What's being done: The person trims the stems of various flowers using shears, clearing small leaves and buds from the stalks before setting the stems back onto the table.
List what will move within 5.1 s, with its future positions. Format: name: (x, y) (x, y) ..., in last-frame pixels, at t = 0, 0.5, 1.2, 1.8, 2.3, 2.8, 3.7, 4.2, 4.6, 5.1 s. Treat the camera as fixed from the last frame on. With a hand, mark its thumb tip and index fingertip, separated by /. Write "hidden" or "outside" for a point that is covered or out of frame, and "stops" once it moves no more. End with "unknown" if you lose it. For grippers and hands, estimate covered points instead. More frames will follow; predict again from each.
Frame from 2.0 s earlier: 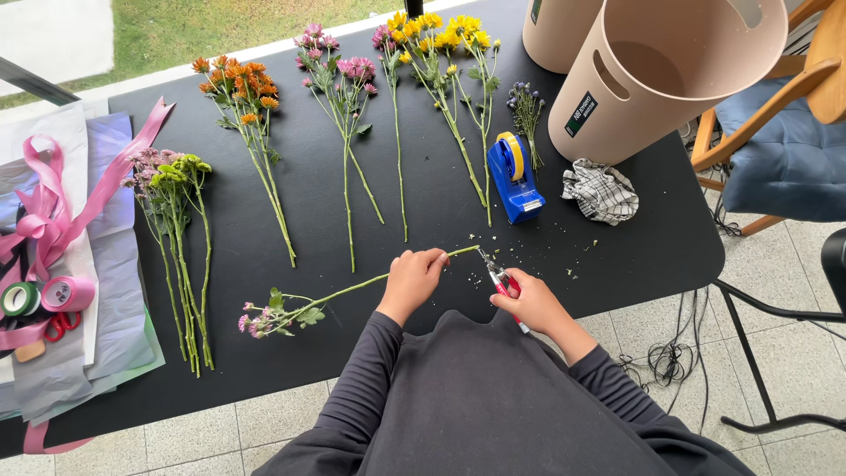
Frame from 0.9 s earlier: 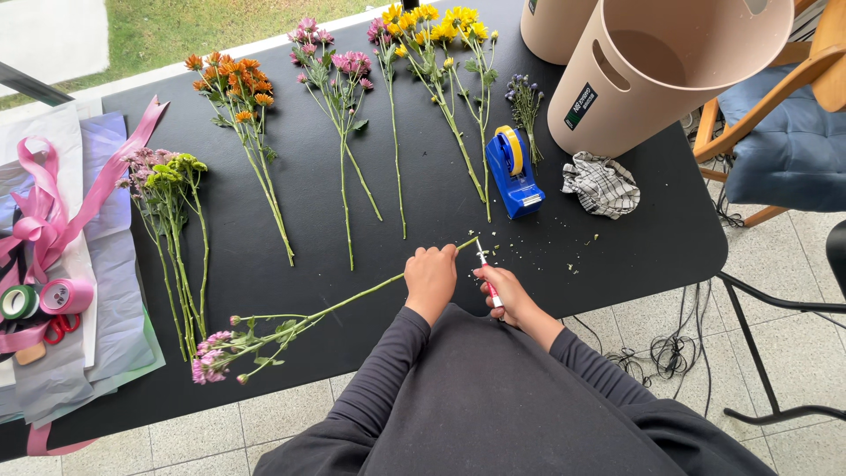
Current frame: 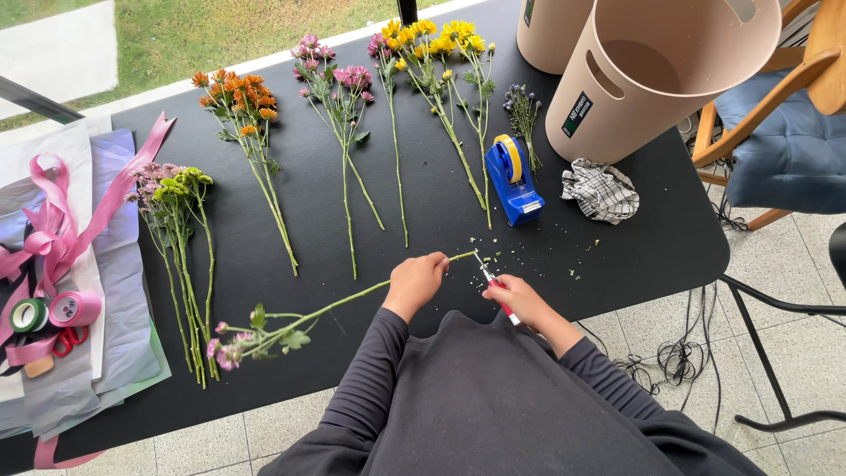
red-handled shears: (494, 284) (500, 275) (510, 274) (534, 289) (535, 280) (531, 279) (541, 269) (538, 257) stops
leafy pink flower stem: (341, 303) (343, 292) (363, 299) (373, 307) (352, 310) (332, 315) (338, 137) stops
left hand: (445, 261)/(445, 271) (463, 259)/(460, 261) (458, 252)/(462, 263) (466, 262)/(468, 284) (467, 261)/(470, 282) (475, 265)/(476, 286) (390, 217)/(388, 209) (387, 213)/(390, 204) (395, 209)/(395, 204) (414, 218)/(405, 207)
right hand: (484, 297)/(487, 293) (486, 267)/(492, 277) (496, 286)/(509, 278) (524, 316)/(535, 286) (521, 302)/(539, 274) (520, 299)/(538, 275) (529, 288)/(541, 262) (525, 273)/(536, 253) (519, 277)/(532, 254) (518, 283)/(535, 259)

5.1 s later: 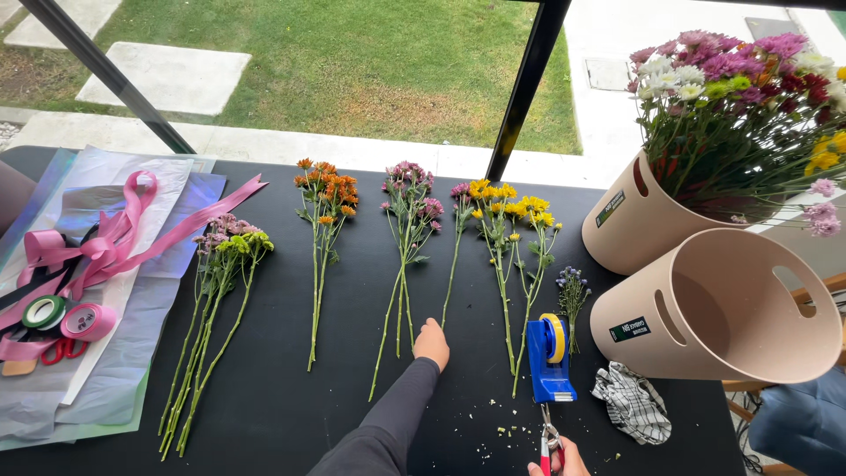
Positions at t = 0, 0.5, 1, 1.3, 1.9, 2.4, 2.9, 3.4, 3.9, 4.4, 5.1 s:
red-handled shears: (549, 443) (540, 436) (521, 462) outside (516, 468) (511, 459) outside outside outside outside outside
slender pink flower stem: (455, 258) (449, 287) (415, 289) (403, 348) (401, 407) (387, 434) (416, 420) (459, 457) (455, 435) (452, 408) (397, 384)
left hand: (438, 342)/(433, 328) (447, 337)/(452, 344) (466, 358)/(472, 358) (483, 391)/(485, 393) (494, 420)/(494, 413) (498, 431)/(496, 422) (487, 418)/(485, 412) (500, 442)/(503, 436) (495, 428)/(495, 423) (530, 443)/(509, 424) (516, 436)/(496, 425)
right hand: (527, 464)/(550, 442) (522, 454)/(544, 435) (512, 460)/(506, 443) (505, 467)/(499, 452) (524, 446)/(512, 445) (516, 435)/(511, 447) outside/(532, 468) outside outside outside outside

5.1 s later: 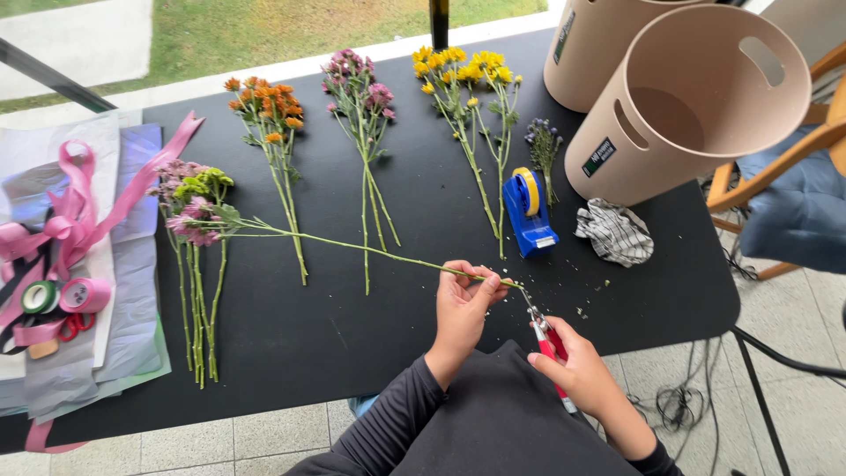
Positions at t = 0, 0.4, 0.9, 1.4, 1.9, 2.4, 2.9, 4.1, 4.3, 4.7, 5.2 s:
red-handled shears: (546, 344) (545, 337) (517, 329) (509, 326) (510, 335) (510, 337) (515, 334) (528, 317) (529, 302) (536, 293) (554, 299)
slender pink flower stem: (350, 246) (353, 245) (292, 244) (294, 236) (307, 223) (308, 226) (326, 222) (353, 207) (356, 189) (356, 154) (382, 157)
left hand: (494, 279)/(474, 275) (493, 275)/(474, 273) (472, 276)/(464, 275) (472, 279)/(465, 278) (462, 270)/(449, 269) (459, 271)/(446, 269) (472, 276)/(458, 274) (472, 287)/(463, 282) (453, 289)/(449, 280) (385, 269)/(388, 258) (389, 243)/(389, 242)
right hand: (532, 355)/(530, 330) (532, 348)/(526, 325) (506, 324)/(497, 328) (503, 322)/(492, 329) (499, 335)/(491, 330) (497, 337)/(489, 332) (506, 333)/(497, 331) (519, 312)/(509, 317) (523, 304)/(512, 308) (530, 298)/(520, 303) (549, 301)/(539, 307)

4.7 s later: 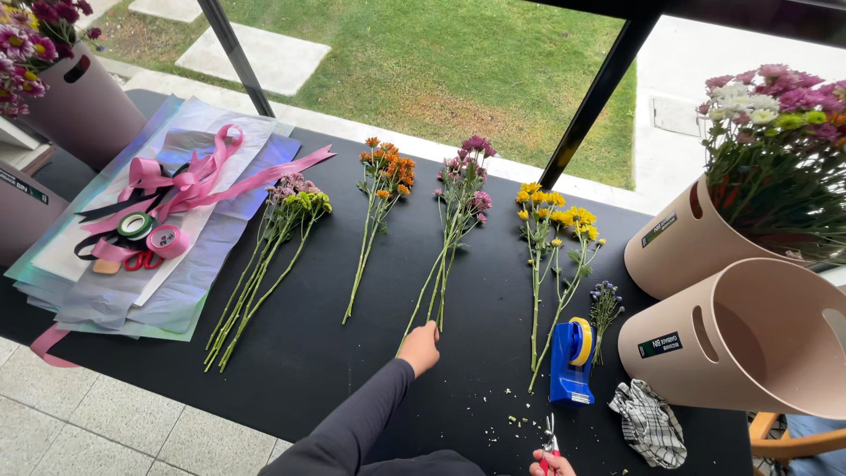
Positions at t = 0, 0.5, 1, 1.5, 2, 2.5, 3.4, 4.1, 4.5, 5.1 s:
red-handled shears: (551, 447) (569, 464) (569, 449) (543, 464) (478, 469) (383, 464) (326, 400) (413, 398) (443, 405) (470, 409)
slender pink flower stem: (453, 241) (468, 251) stops
orange flower stem: (366, 227) (366, 227) (366, 227) (366, 227) (373, 221) (358, 217) (333, 265) (372, 303) (390, 308) (402, 324)
left hand: (426, 349)/(434, 341) (438, 326)/(437, 325) (418, 347)/(417, 348) (351, 331)/(345, 330) (366, 300)/(357, 297) (339, 293)/(355, 280) (360, 354)/(363, 343) (446, 382)/(443, 377) (466, 384)/(457, 393) (466, 375)/(464, 373)
right hand: (543, 450)/(531, 450) (563, 464)/(550, 465) (564, 443)/(550, 443) (535, 452)/(524, 447) (474, 456)/(468, 447) (378, 451)/(380, 442) (317, 389)/(344, 381) (420, 383)/(427, 388) (452, 390)/(450, 393) (472, 396)/(475, 395)

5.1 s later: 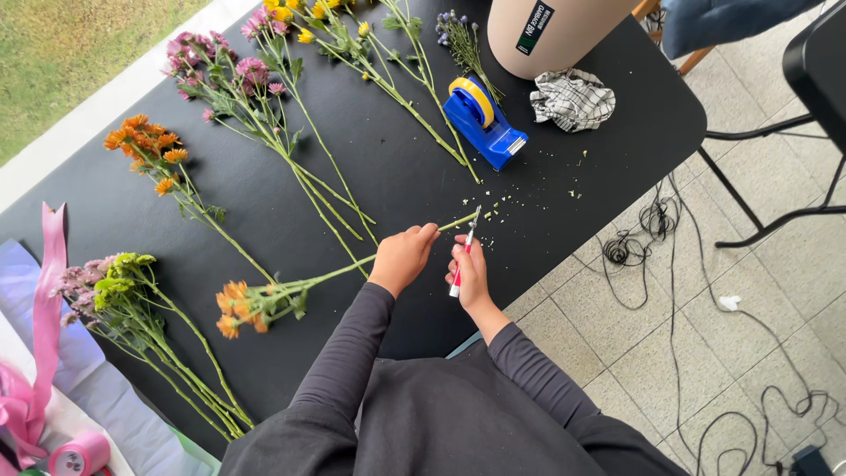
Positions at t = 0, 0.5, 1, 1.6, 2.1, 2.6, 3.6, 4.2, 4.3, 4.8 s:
red-handled shears: (464, 254) (469, 242) (470, 246) (493, 263) (504, 269) (515, 262) (522, 264) (525, 257) (544, 259) (579, 268)
orange flower stem: (346, 270) (362, 287) (356, 281) (341, 281) (331, 283) (343, 303) (343, 302) (314, 295) (302, 301) (303, 317)
left hand: (434, 239)/(431, 237) (450, 231)/(444, 243) (444, 225)/(440, 240) (438, 236)/(439, 249) (435, 248)/(433, 259) (469, 245)/(462, 244) (458, 244)/(453, 252) (462, 230)/(454, 237) (473, 229)/(466, 237) (495, 227)/(488, 253)
right hand: (456, 246)/(455, 239) (463, 230)/(459, 233) (460, 237)/(458, 241) (479, 270)/(483, 251) (494, 282)/(495, 261) (509, 279)/(502, 259) (520, 283)/(507, 259) (519, 276)/(503, 251) (537, 281)/(518, 250) (572, 288)/(546, 263)

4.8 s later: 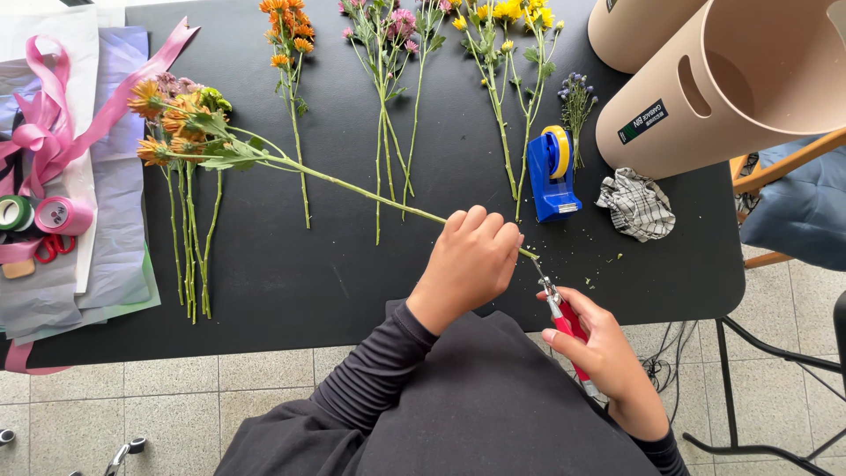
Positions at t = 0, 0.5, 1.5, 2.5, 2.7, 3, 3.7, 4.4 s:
red-handled shears: (562, 321) (551, 319) (513, 300) stops
orange flower stem: (337, 182) (320, 190) (312, 225) (302, 232) (301, 226) (304, 228) (316, 228) (331, 239)
left hand: (517, 236)/(498, 253) (510, 240)/(499, 246) (497, 247)/(482, 256) (480, 238)/(468, 250) (490, 241)/(476, 252) (490, 240)/(476, 252) (494, 244)/(480, 254) (491, 236)/(478, 248)
right hand: (545, 332)/(537, 302) (535, 317)/(523, 298) (509, 289)/(494, 296) (500, 291)/(493, 296) (498, 291)/(490, 294) (498, 291)/(490, 294) (501, 287)/(493, 294) (494, 291)/(490, 293)

